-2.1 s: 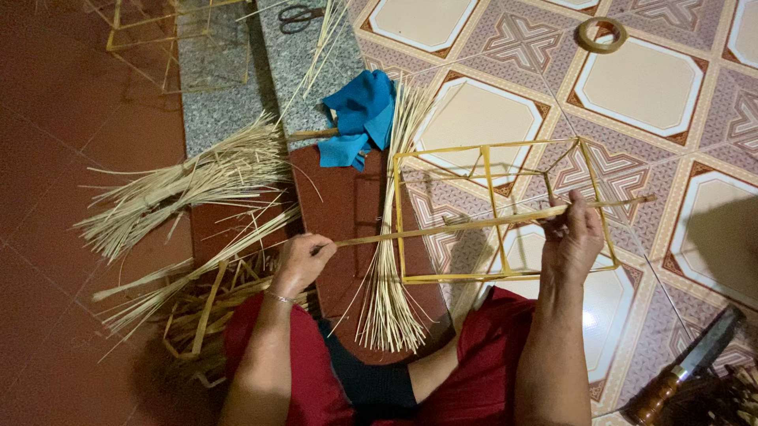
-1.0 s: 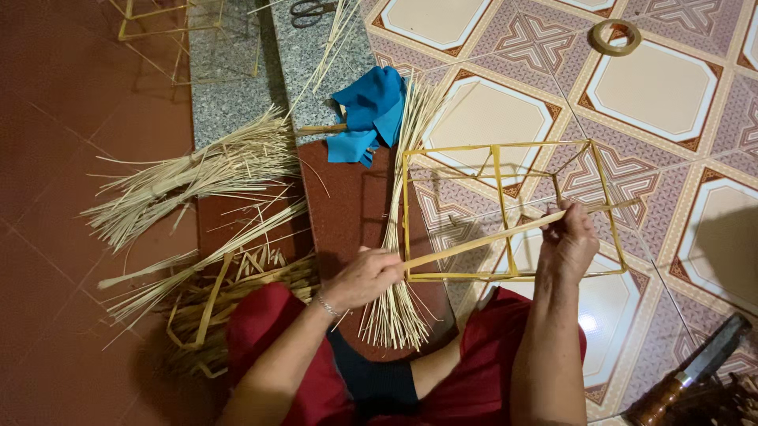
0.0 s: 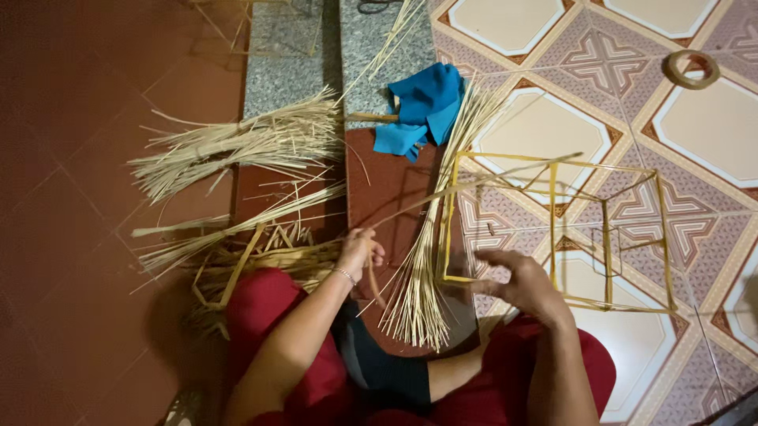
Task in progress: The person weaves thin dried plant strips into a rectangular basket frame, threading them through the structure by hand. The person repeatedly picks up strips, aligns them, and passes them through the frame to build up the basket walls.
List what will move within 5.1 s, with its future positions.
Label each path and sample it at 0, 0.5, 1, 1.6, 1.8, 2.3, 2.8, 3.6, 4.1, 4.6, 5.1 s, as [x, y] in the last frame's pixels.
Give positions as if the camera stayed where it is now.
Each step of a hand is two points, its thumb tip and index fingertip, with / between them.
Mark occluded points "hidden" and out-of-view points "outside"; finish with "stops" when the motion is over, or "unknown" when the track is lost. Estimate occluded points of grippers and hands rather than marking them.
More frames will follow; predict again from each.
rectangular basket frame: [557, 233] [590, 214] [572, 204] stops
long flat dried plant strip: [438, 195] [439, 185] [481, 252] [549, 219] stops
left hand: [374, 230]/[377, 231] [395, 229]/[401, 233] [401, 245]/[407, 240] [322, 262]/[322, 256] [319, 251]/[320, 246] [323, 239]/[319, 230] [322, 262]/[324, 256] [309, 253]/[314, 250] [319, 260]/[324, 259] [327, 250]/[327, 250] [321, 262]/[326, 256]
right hand: [474, 289]/[478, 253] [509, 230]/[506, 227] [487, 245]/[475, 230] [592, 220]/[565, 216] [588, 220]/[562, 217] stops

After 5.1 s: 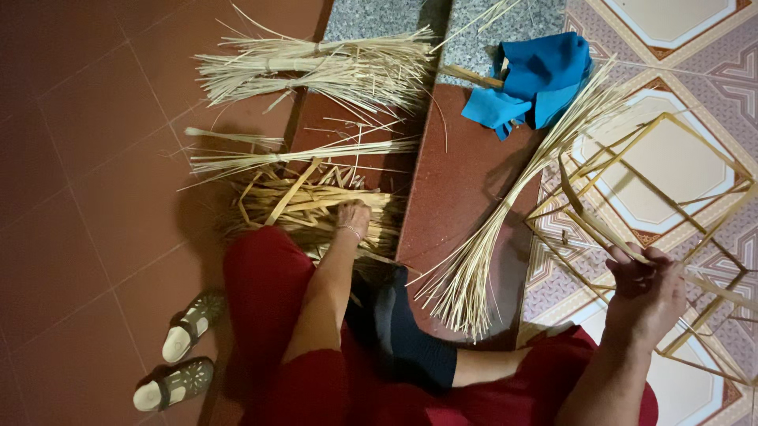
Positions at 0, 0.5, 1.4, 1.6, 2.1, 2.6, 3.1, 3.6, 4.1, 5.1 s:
long flat dried plant strip: [636, 256] [637, 259] [640, 261] [640, 259] [635, 265] [612, 271] [663, 290] [648, 234] [604, 256] [600, 270]
left hand: [360, 220]/[365, 216] [358, 216]/[367, 206] [382, 187]/[384, 186] [386, 180]/[387, 171] [361, 220]/[365, 219] [493, 219]/[498, 203] [584, 285]/[592, 280] [592, 274]/[593, 272] [586, 271]/[583, 266] [593, 284]/[588, 275]
right hand: [680, 269]/[649, 262] [679, 271]/[649, 261] [685, 271]/[653, 262] [673, 268]/[651, 262] [658, 268]/[649, 262] [612, 268]/[612, 263] [653, 285]/[656, 266] [607, 284]/[633, 259] [589, 279]/[611, 269] [598, 286]/[621, 278]

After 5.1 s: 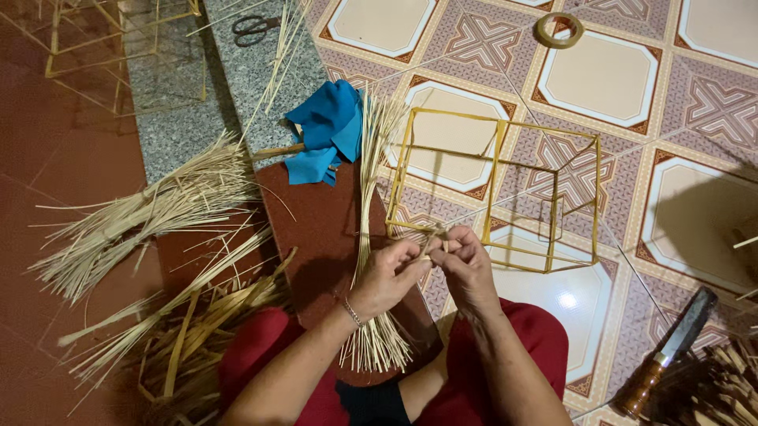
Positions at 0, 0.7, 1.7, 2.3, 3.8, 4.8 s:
long flat dried plant strip: [431, 245] [429, 270] [393, 259] [399, 272] [570, 189] [619, 293]
thin sliver of dried plant strip: hidden hidden hidden hidden [310, 209] [278, 182]
left hand: [430, 261]/[424, 255] [373, 307]/[377, 309] [388, 283]/[388, 277] [389, 282]/[401, 279] [250, 224]/[259, 226] [393, 267]/[395, 285]
right hand: [440, 256]/[449, 239] [501, 225]/[518, 226] [400, 257]/[389, 255] [405, 250]/[402, 250] [592, 214]/[582, 214] [646, 314]/[615, 307]

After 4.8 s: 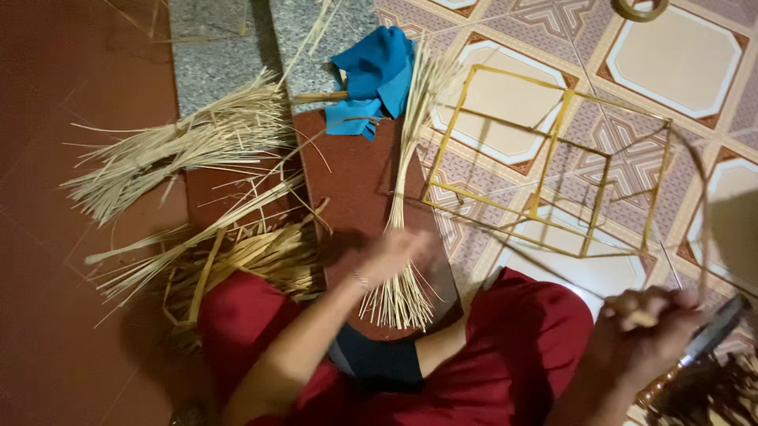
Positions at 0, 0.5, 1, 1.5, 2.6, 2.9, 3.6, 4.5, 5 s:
long flat dried plant strip: [675, 296] [582, 377] [532, 336] [554, 347] [541, 335] [543, 336] [512, 224] [456, 294] [554, 210]
left hand: [427, 237]/[426, 255] [518, 271]/[515, 260] [453, 278]/[459, 282] [441, 237]/[444, 228] [416, 205]/[419, 205] [418, 215]/[421, 208] [424, 217]/[430, 207] stops
right hand: [702, 321]/[667, 310] [636, 380]/[608, 366] [619, 377]/[603, 378] [456, 260]/[450, 259] [443, 233]/[440, 228] [444, 236]/[443, 239] [464, 194]/[475, 197] [424, 302]/[428, 288] [610, 195]/[584, 206]

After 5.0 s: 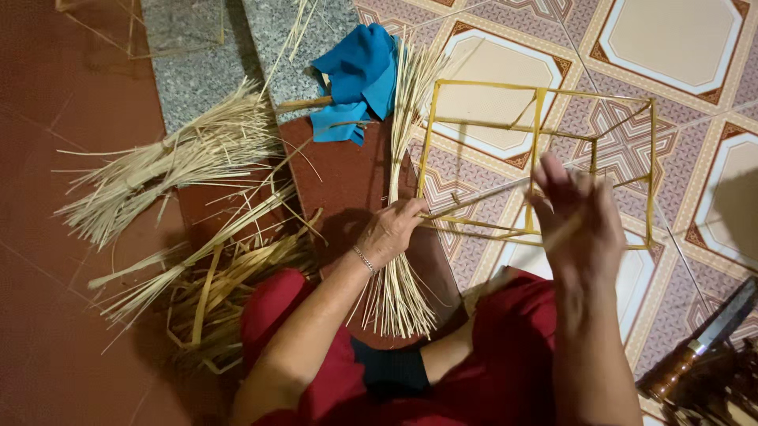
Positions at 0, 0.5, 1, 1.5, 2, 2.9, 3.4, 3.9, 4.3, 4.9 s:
long flat dried plant strip: [551, 207] [496, 167] [453, 204] [452, 191] [452, 191] [452, 191] [455, 246] [470, 244] [473, 241] [468, 218]
thin pale stick: hidden hidden hidden hidden [363, 333] [333, 159] [433, 203] [436, 202] [433, 193] [430, 207]
tied bundle of thin pale sticks: [394, 192] [394, 192] [394, 192] [394, 192] [398, 188] [403, 172] stops
left hand: [419, 216]/[424, 204] [416, 223]/[429, 217] [410, 215]/[416, 196] [378, 240]/[374, 249] [375, 286]/[375, 301] [337, 158]/[342, 152] [438, 198]/[431, 199] [439, 192]/[433, 200] [435, 204]/[428, 205] [428, 225]/[434, 195]
right hand: [609, 189]/[581, 202] [540, 144]/[524, 173] [434, 238]/[435, 232] [410, 269]/[419, 263] [411, 243]/[408, 233] [432, 257]/[447, 240] [452, 267]/[450, 265] [482, 227]/[475, 221] [483, 225]/[477, 227] [495, 193]/[485, 209]

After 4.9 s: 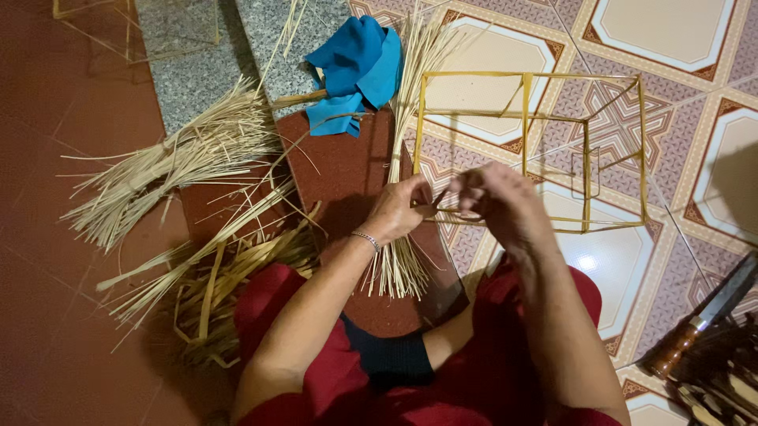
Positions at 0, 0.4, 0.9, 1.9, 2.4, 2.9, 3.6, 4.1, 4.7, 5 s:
long flat dried plant strip: [462, 201] [502, 145] [482, 186] [466, 204] [463, 212] [452, 244] [502, 205] [510, 182] [431, 201] [422, 183]
thin pale stick: [426, 195] [428, 201] [430, 212] [433, 213] [451, 195] [434, 198] [438, 143] [456, 122] [450, 115] [449, 124]
left hand: [425, 213]/[431, 183] [436, 212]/[435, 205] [436, 215]/[436, 209] [437, 208]/[436, 203] [435, 199]/[441, 200] [424, 224]/[435, 204] [435, 216]/[430, 202] [435, 212]/[440, 206] [436, 213]/[441, 211] [437, 202]/[438, 209]
right hand: [487, 175]/[478, 191] [533, 100]/[500, 117] [523, 153]/[509, 171] [414, 242]/[416, 225] [406, 233]/[409, 243] [457, 244]/[453, 262] [532, 168]/[516, 189] [537, 146]/[504, 149] [473, 221]/[470, 222] [518, 258]/[518, 252]

